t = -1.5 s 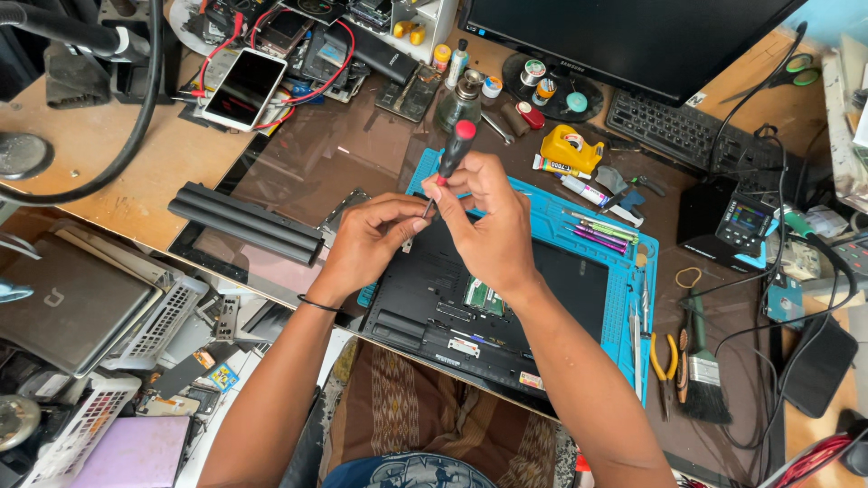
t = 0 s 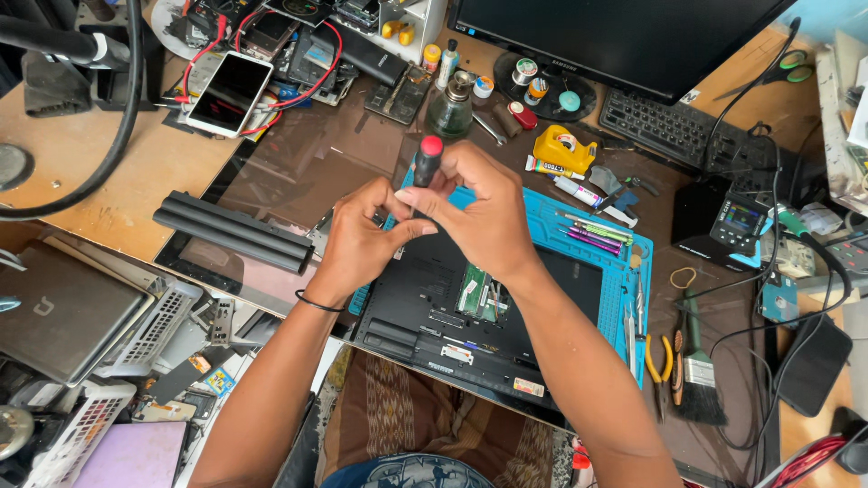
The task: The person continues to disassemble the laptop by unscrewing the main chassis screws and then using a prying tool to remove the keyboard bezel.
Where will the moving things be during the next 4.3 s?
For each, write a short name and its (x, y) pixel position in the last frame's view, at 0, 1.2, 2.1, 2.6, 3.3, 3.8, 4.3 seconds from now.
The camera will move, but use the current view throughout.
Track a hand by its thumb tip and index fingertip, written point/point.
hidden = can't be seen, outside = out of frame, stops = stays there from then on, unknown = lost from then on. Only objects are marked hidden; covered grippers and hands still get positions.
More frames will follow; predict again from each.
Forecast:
red and black screwdriver: (422, 179) (425, 192) (453, 182) (471, 182) (545, 200) (623, 205) (770, 273)
left hand: (432, 227)/(403, 217) (430, 227)/(416, 216) (409, 258)/(408, 235) (399, 266)/(402, 239) (454, 239)/(456, 233) (550, 244)/(570, 238) (507, 258)/(517, 242)
right hand: (401, 195)/(419, 181) (419, 190)/(425, 153) (447, 190)/(451, 155) (466, 189)/(473, 154) (537, 206)/(549, 178) (609, 209)/(637, 188) (766, 266)/outside

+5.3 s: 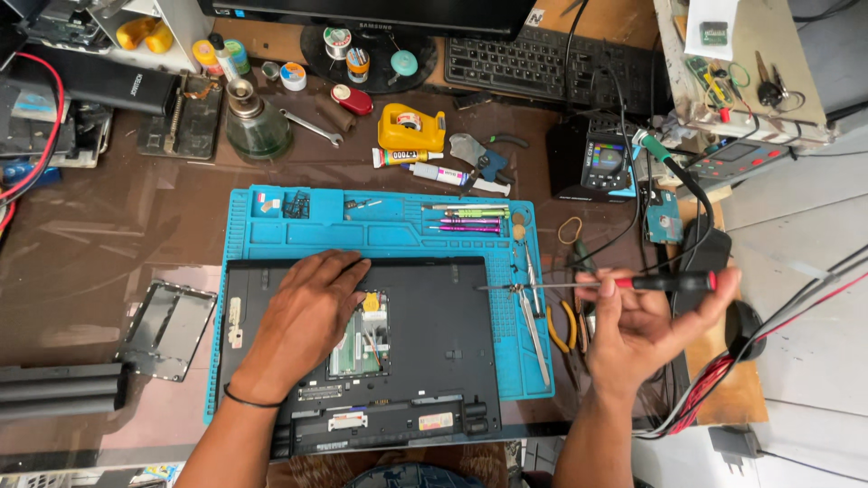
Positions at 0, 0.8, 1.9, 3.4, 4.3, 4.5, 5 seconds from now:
red and black screwdriver: (617, 283) (602, 291) (568, 270) (139, 329) (50, 345) outside outside
left hand: (360, 295)/(365, 262) (306, 299)/(299, 256) (224, 350)/(217, 309) (147, 356)/(155, 318) (176, 325)/(180, 321) (174, 322)/(178, 318) (161, 317)/(177, 307)
right hand: (614, 277)/(732, 278) (608, 283)/(712, 288) (572, 260)/(662, 269) (154, 329)/(133, 268) (62, 347)/outside (7, 396)/outside outside

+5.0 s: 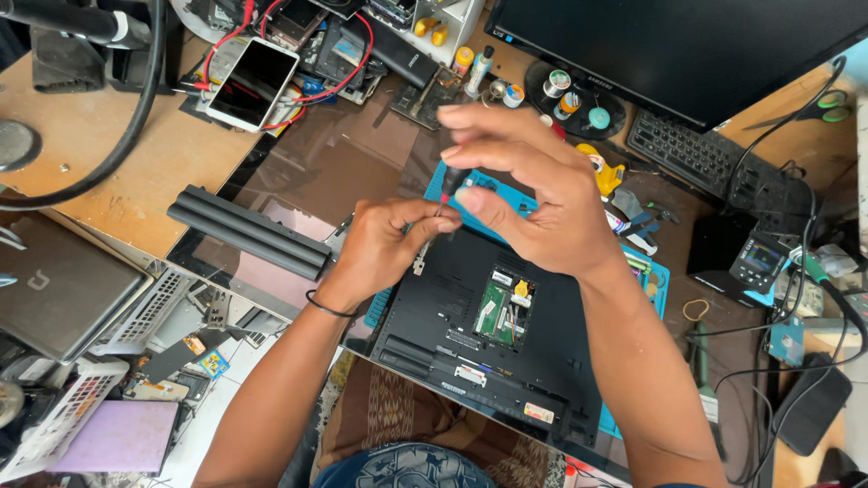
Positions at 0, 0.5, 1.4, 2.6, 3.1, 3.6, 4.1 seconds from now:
red and black screwdriver: (448, 194) (460, 186) (471, 201) (541, 194) (576, 204) (585, 219) (631, 240)
left hand: (450, 221)/(456, 220) (444, 213)/(462, 197) (474, 237)/(463, 213) (425, 251)/(446, 231) (437, 240)/(435, 243) (487, 244)/(493, 234) (436, 230)/(411, 220)
right hand: (465, 191)/(451, 162) (485, 160)/(493, 136) (468, 183)/(497, 124) (554, 182)/(598, 127) (602, 191)/(645, 156) (605, 202)/(652, 180) (669, 227)/(720, 215)

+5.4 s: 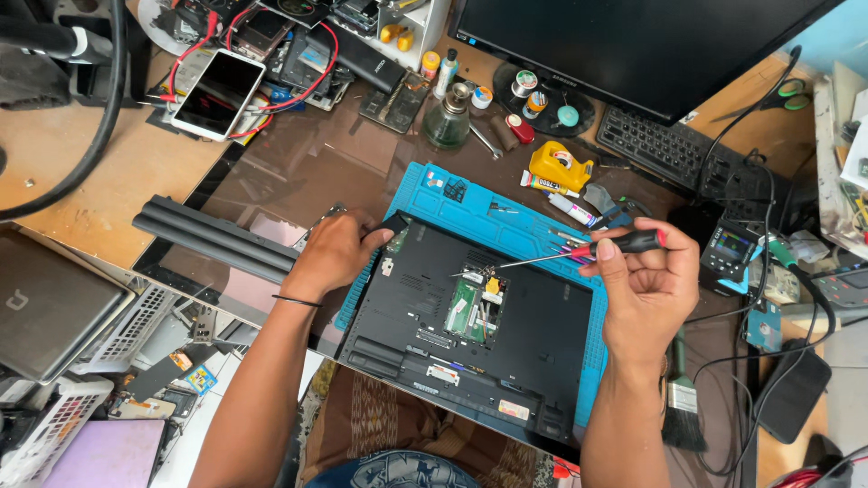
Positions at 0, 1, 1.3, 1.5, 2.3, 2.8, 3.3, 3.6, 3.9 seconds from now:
red and black screwdriver: (574, 253) (644, 316) (650, 330) (662, 349) (663, 406) (678, 421) (723, 421) (656, 364) (599, 347)
small black plastic corner cover: (393, 224) (365, 223) (360, 227) (355, 202) (384, 149) (393, 154) stops
left hand: (388, 235)/(373, 230) (356, 215)/(376, 210) (350, 221)/(368, 230) (351, 210)/(345, 216) (367, 159)/(379, 143) (382, 173)/(382, 155) (357, 348)/(349, 318) (348, 369)/(338, 325) (335, 374)/(331, 335)
right hand: (607, 243)/(642, 224) (697, 310)/(731, 300) (705, 327)/(739, 319) (721, 349)/(756, 339) (726, 414)/(758, 400) (769, 419)/(716, 409) (794, 404)/(754, 385) (718, 370)/(692, 369) (648, 356)/(682, 360)

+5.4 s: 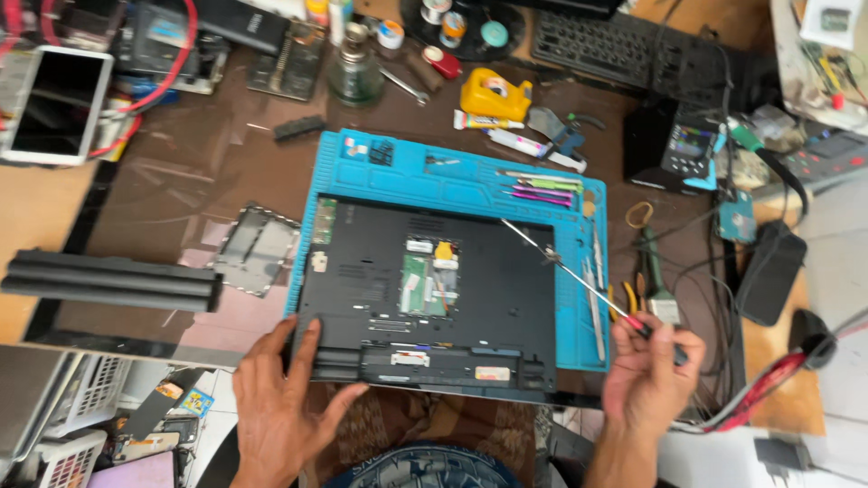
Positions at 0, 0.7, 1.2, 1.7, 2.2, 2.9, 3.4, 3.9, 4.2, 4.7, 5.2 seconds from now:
red and black screwdriver: (617, 309) (610, 319) (619, 324) (607, 331) (597, 336) (635, 303) (630, 315) stops
left hand: (362, 389)/(314, 327) (370, 381)/(323, 331) (371, 384)/(288, 355) (369, 377)/(287, 355) (366, 377)/(285, 355) (368, 377)/(289, 354) (378, 387)/(299, 352) (372, 383)/(299, 359) (372, 385)/(296, 362) (329, 394)/(290, 357) (320, 386)/(283, 366)
right hand: (666, 333)/(674, 339) (651, 354)/(641, 343) (642, 366)/(644, 351) (617, 359)/(621, 350) (596, 364)/(608, 347) (637, 335)/(640, 320) (572, 380)/(576, 352) (535, 406)/(534, 371) (537, 403)/(534, 372) (494, 407)/(493, 386) (360, 409)/(353, 365)

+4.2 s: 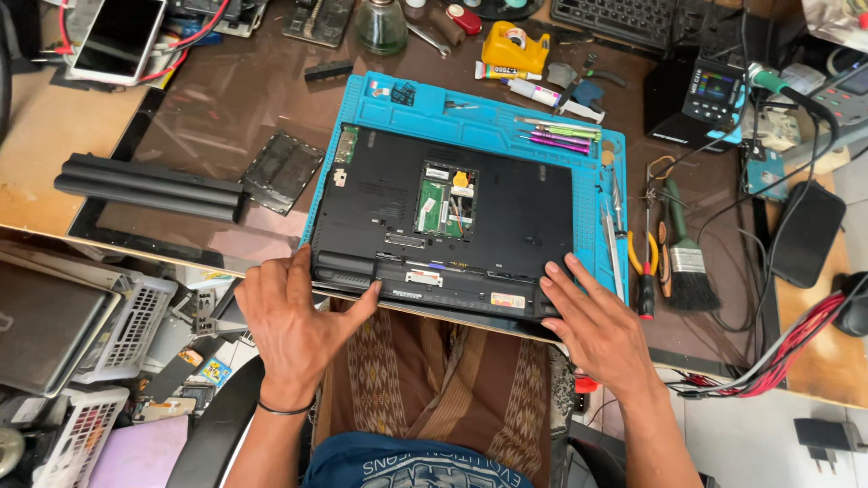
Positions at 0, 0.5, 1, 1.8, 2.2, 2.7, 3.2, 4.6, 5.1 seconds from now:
left hand: (377, 283)/(305, 250) (335, 293)/(300, 251) (327, 287)/(293, 262) (320, 286)/(292, 267) (325, 285)/(296, 270) (324, 284)/(299, 269) (325, 284)/(296, 270) (297, 285)/(299, 295) (293, 286)/(297, 288)
right hand: (543, 319)/(540, 282) (498, 313)/(498, 290) (364, 304)/(359, 258) (295, 287)/(285, 272) (284, 265)/(302, 261) (272, 267)/(300, 258) (254, 266)/(298, 260) (279, 271)/(309, 254) (337, 269)/(332, 265)

